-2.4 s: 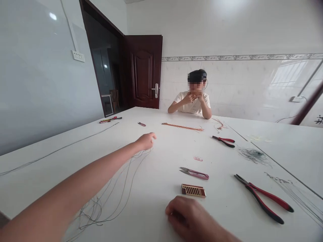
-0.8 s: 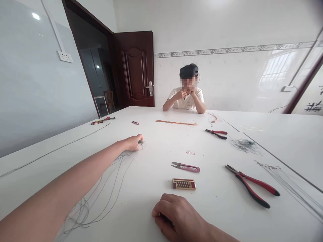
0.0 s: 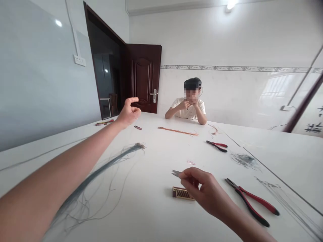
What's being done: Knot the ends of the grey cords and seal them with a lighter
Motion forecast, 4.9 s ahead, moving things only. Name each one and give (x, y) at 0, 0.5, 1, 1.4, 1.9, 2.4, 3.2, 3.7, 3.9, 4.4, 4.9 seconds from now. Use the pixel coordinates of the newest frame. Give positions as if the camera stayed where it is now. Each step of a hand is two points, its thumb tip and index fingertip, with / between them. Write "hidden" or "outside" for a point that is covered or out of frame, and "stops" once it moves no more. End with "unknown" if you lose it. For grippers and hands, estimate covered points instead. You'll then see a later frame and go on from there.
red and gold lighter: (183, 194) (183, 194) (183, 194) (183, 194) (183, 194) (183, 194) (183, 194) (183, 194) (183, 194) (176, 190) (216, 162)
grey cord with a hook: hidden (205, 163) (230, 156) (227, 154) (218, 150) (222, 154) (219, 151) (226, 158) (219, 149) (202, 131) (206, 136)
left hand: (142, 106)/(142, 105) (212, 167)/(211, 144) (238, 149)/(226, 137) (221, 156)/(220, 137) (217, 152)/(206, 134) (219, 155)/(209, 139) (217, 150)/(207, 138) (226, 159)/(215, 142) (216, 149)/(207, 133) (203, 132)/(192, 120) (206, 137)/(197, 126)
right hand: (182, 180)/(180, 184) (213, 167)/(209, 150) (240, 154)/(244, 145) (231, 150)/(233, 141) (227, 152)/(227, 142) (229, 159)/(233, 148) (229, 157)/(231, 145) (230, 162)/(238, 153) (231, 160)/(232, 149) (187, 200)/(171, 189) (205, 157)/(201, 156)

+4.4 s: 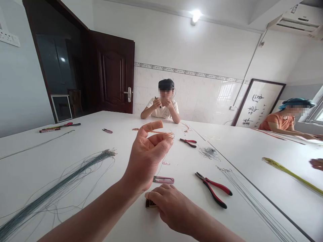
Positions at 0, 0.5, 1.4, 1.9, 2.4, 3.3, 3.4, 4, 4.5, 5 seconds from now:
red and gold lighter: (150, 202) (187, 165) (218, 164) (218, 163) (219, 164) (204, 176) (204, 175) (202, 177) (203, 175) (228, 167)
grey cord with a hook: (172, 136) (176, 142) (192, 165) (192, 164) (192, 164) (188, 154) (190, 155) (190, 158) stops
left hand: (172, 139)/(161, 126) (176, 143)/(167, 131) (192, 167)/(185, 148) (189, 167)/(185, 146) (189, 168)/(187, 147) (186, 155)/(175, 139) (188, 157)/(177, 140) stops
right hand: (162, 210)/(145, 203) (177, 162)/(174, 160) (198, 160)/(201, 151) (198, 161)/(203, 147) (197, 161)/(204, 147) (200, 152)/(192, 168) (199, 153)/(192, 166) (198, 155)/(192, 167) (198, 156)/(193, 170) (198, 162)/(209, 150)

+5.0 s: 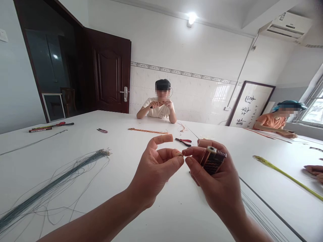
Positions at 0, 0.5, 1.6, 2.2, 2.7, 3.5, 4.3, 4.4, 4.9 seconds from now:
red and gold lighter: (212, 160) (214, 164) (210, 165) (203, 166) (205, 162) (205, 160) (208, 160) (209, 159) (204, 161)
grey cord with a hook: (183, 156) (186, 160) (186, 162) (186, 165) (184, 159) stops
left hand: (182, 155)/(171, 140) (186, 162)/(176, 143) (185, 162)/(177, 144) (185, 161)/(176, 145) (187, 158)/(173, 142) (183, 157)/(172, 141) (183, 161)/(174, 142) (181, 158)/(172, 140) (181, 160)/(173, 142)
right hand: (189, 159)/(199, 147) (194, 161)/(206, 147) (195, 163)/(201, 146) (191, 166)/(198, 146) (188, 162)/(191, 148) (187, 160)/(191, 146) (190, 161)/(193, 147) (190, 161)/(194, 147) (188, 161)/(192, 142)

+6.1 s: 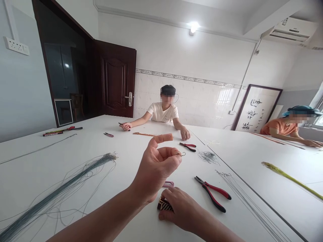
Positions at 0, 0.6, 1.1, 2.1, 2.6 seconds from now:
red and gold lighter: (165, 205) (165, 205) (172, 207) stops
grey cord with a hook: (182, 155) (183, 156) (184, 157) (190, 168) (185, 167)
left hand: (182, 156)/(172, 139) (183, 157)/(174, 140) (184, 159)/(175, 142) (189, 163)/(181, 145) (183, 168)/(189, 151)
right hand: (162, 217)/(166, 209) (163, 214)/(167, 210) (174, 183)/(169, 181) (198, 165)/(204, 155) (189, 170)/(194, 158)

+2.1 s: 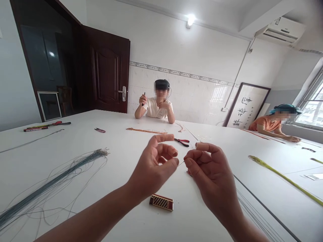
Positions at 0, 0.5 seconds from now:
left hand: (180, 158)/(173, 140) (174, 163)/(180, 145)
right hand: (189, 160)/(195, 149) (180, 164)/(185, 153)

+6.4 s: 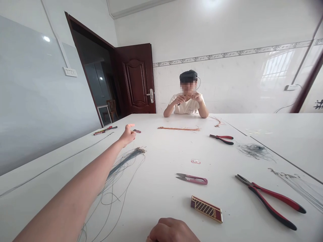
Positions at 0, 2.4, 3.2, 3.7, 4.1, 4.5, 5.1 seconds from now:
grey cord with a hook: hidden (176, 219) (200, 158) (205, 157) (205, 158) (206, 160) (209, 167)
left hand: (139, 130)/(138, 128) (178, 164)/(166, 132) (194, 165)/(205, 147) (205, 157)/(193, 139) (201, 156)/(189, 140) (204, 158)/(191, 142) (208, 166)/(198, 149)

